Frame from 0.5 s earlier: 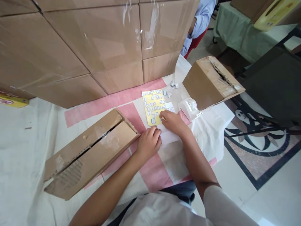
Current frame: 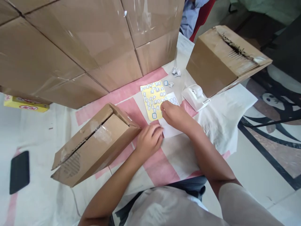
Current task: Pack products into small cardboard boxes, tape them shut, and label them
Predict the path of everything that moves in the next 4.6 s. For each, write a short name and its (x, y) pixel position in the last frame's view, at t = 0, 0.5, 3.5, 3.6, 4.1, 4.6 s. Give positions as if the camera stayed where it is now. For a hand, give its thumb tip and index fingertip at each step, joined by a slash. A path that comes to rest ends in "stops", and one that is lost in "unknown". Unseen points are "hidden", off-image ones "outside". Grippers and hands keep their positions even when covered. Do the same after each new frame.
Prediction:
small cardboard box with torn top: (94, 146) (113, 141) (198, 42) stops
small cardboard box with shiny tape: (14, 85) (14, 85) (14, 85) (14, 85) (6, 120) (90, 225)
yellow snack box: (26, 104) (26, 104) (7, 102) (9, 98) outside outside
left hand: (158, 135)/(163, 132) (109, 157)/(105, 134) (14, 101)/(3, 100) (20, 101)/(22, 102) outside outside
right hand: (167, 111)/(163, 113) (141, 130)/(141, 130) (51, 100)/(36, 83) (5, 127)/outside (11, 142)/(41, 127) (125, 183)/(102, 202)

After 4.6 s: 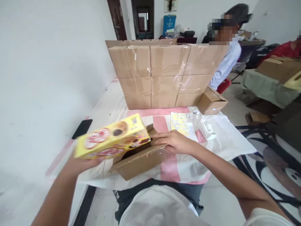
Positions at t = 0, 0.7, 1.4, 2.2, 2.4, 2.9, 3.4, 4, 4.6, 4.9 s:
small cardboard box with shiny tape: (139, 157) (135, 155) (134, 151) (135, 152) (134, 153) (136, 151) (139, 146) (142, 141) stops
yellow snack box: (112, 137) (141, 151) (136, 145) (131, 148) (131, 151) (135, 147) hidden hidden hidden hidden
left hand: (105, 152)/(106, 139) (130, 153)/(135, 143) (133, 152)/(137, 144) (118, 155)/(126, 146) (117, 155)/(126, 146) (115, 147)/(113, 132) (128, 146)/(130, 140) (140, 151)/(137, 134) stops
right hand: (164, 143)/(152, 146) (163, 143)/(155, 143) (148, 152)/(151, 142) (151, 157)/(146, 143) (152, 158)/(149, 141) (153, 161)/(152, 146) (154, 142)/(149, 136) (219, 135)/(216, 133) (211, 126)/(210, 130) (211, 127)/(210, 130)

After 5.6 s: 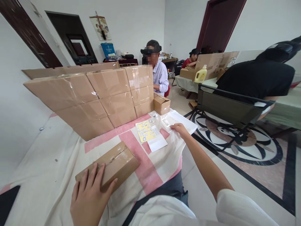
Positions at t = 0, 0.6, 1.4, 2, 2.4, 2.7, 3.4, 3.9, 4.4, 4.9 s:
strip of clear tape: hidden (169, 129) (132, 177) (114, 171) (119, 152) (121, 151) (121, 151) (121, 154) stops
left hand: (111, 179)/(101, 164) (112, 180)/(102, 164) (134, 178)/(134, 173) (99, 182)/(99, 187) (118, 154)/(112, 154) (121, 152)/(115, 151) (117, 146)/(119, 142) (115, 145)/(118, 144) stops
right hand: (171, 124)/(171, 125) (170, 128)/(171, 129) (135, 180)/(147, 188) (132, 152)/(130, 147) (128, 149)/(120, 146) (128, 149)/(119, 146) (129, 151)/(122, 144) (150, 131)/(147, 130) (147, 131)/(145, 130) (147, 129)/(145, 131)

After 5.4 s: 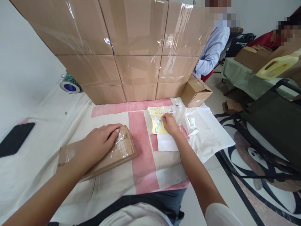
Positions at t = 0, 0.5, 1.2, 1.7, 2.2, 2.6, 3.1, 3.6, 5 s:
small cardboard box with shiny tape: (97, 154) (96, 153) (98, 153) (98, 152) (97, 153) (94, 156) (231, 118) hidden (202, 103)
green milk powder can: (71, 83) (71, 83) (71, 83) (71, 83) (71, 83) (71, 83) (71, 83) (71, 83) outside
yellow sticker sheet: (159, 119) (158, 120) (152, 120) stops
small white label sticker: hidden (165, 117) (138, 140) (133, 141) (133, 142) hidden hidden hidden hidden
right hand: (164, 118)/(161, 119) (169, 116)/(166, 116) (135, 140)/(137, 140) (133, 145)/(133, 141) (136, 143)/(132, 141) (123, 172)/(127, 128) (225, 142)/(277, 137) unknown

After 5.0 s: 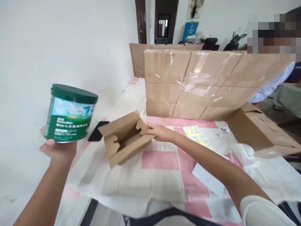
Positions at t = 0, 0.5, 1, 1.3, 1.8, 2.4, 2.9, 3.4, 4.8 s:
plain small cardboard box: (126, 138) (163, 171) (165, 167) (176, 172) (172, 180) (168, 171) (175, 179) (183, 187) (177, 179)
green milk powder can: (71, 114) (159, 152) (156, 161) (167, 170) (173, 179) (175, 172) (183, 184) (203, 200) (203, 200)
left hand: (66, 133)/(72, 120) (144, 166)/(141, 146) (144, 160)/(142, 160) (144, 172)/(141, 175) (144, 185)/(142, 191) (152, 166)/(165, 155) (157, 176)/(168, 158) (167, 171)/(164, 162) (149, 167)/(133, 143)
right hand: (155, 135)/(143, 135) (181, 163)/(177, 158) (183, 166)/(178, 162) (198, 175)/(195, 183) (199, 181)/(187, 186) (188, 171)/(181, 167) (197, 176)/(191, 169) (220, 183)/(201, 171) (193, 175)/(198, 152)

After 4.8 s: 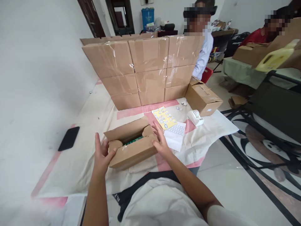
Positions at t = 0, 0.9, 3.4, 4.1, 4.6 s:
strip of clear tape: hidden hidden (177, 131) (125, 173) (125, 150)
left hand: (116, 147)/(97, 133) (132, 158)/(128, 141) unknown
right hand: (151, 140)/(153, 123) (198, 114)/(199, 117) (183, 135)/(188, 138) (150, 150)/(153, 130) (146, 145)/(144, 127)

